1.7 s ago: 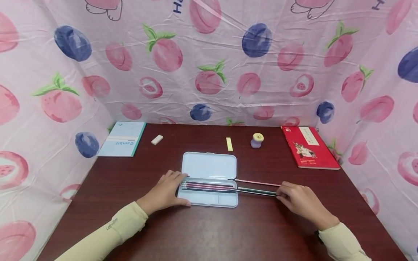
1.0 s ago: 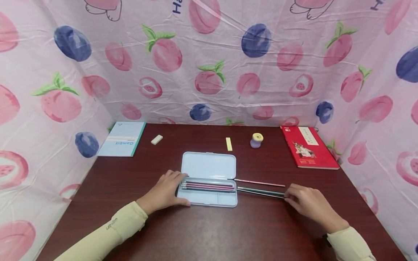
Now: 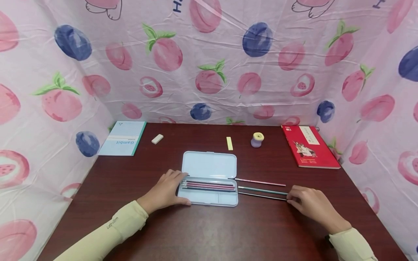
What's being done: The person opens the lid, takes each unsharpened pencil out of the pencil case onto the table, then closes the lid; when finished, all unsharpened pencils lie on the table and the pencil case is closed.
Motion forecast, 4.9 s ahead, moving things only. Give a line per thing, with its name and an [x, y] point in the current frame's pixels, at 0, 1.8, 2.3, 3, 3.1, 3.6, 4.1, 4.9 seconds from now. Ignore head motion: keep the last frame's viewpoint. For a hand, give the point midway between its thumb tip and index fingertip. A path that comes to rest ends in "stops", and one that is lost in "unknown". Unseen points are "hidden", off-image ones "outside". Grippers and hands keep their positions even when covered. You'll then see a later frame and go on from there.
red striped pencil: [210, 184] [210, 184] [210, 184] [210, 184] [211, 184] [211, 184] [223, 181] [251, 179]
right hand: [292, 204] [240, 187] [236, 187] [234, 189] [234, 188] [234, 189] [246, 186] [275, 184]

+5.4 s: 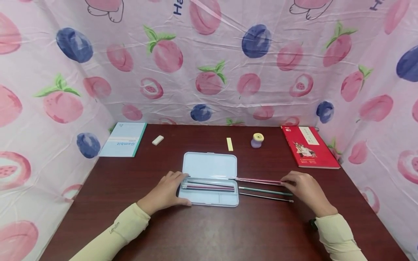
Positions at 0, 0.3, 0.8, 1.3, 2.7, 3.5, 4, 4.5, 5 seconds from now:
right hand: [285, 185] [288, 185] [289, 184] [288, 185] [285, 182] [249, 186] [235, 193] [234, 193] [234, 190]

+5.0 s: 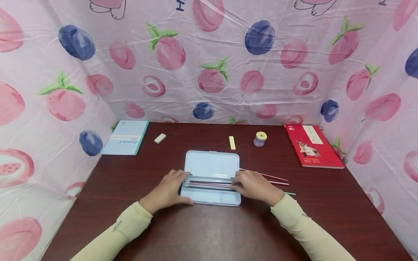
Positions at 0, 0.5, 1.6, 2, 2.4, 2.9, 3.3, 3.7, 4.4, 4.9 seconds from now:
red striped pencil: [212, 186] [212, 186] [212, 185] [213, 183] [218, 183] [229, 184] [236, 186] [242, 187] [253, 191] [262, 194]
right hand: [236, 189] [237, 188] [237, 188] [239, 188] [245, 189] [256, 191] [263, 194] [268, 196] [279, 200] [288, 202]

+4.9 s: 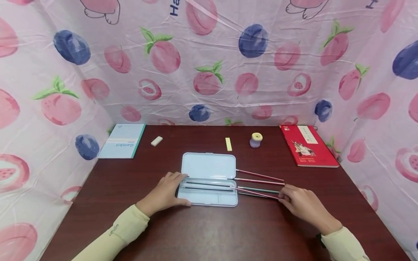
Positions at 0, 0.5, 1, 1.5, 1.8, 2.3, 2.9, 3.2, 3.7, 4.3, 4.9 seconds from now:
red striped pencil: [258, 194] [264, 198] stops
right hand: [284, 202] [292, 207] [293, 208] [292, 207] [291, 205] [271, 195] [239, 190] [235, 190] stops

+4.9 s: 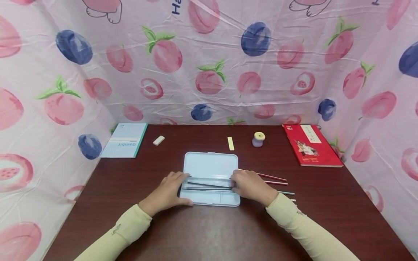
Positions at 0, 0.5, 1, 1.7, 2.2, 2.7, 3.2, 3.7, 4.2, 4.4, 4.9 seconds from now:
black striped pencil: [212, 185] [213, 185] [220, 185] [237, 185] [252, 181] [259, 181] [267, 182] [267, 169] [264, 168] stops
right hand: [237, 188] [239, 188] [246, 188] [263, 189] [274, 187] [286, 188] [295, 187] [294, 177] [290, 176] stops

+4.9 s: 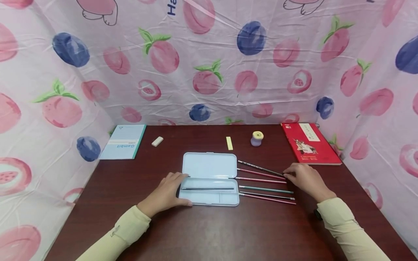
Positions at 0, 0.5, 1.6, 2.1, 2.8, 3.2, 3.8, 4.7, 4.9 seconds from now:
dark blue striped pencil: [208, 188] [208, 188] [208, 188] [208, 188] [208, 187] [210, 187] [226, 187] [246, 194] [249, 195]
right hand: [288, 177] [272, 174] [234, 189] [232, 189] [233, 187] [235, 186] [251, 191] [271, 200] [275, 201]

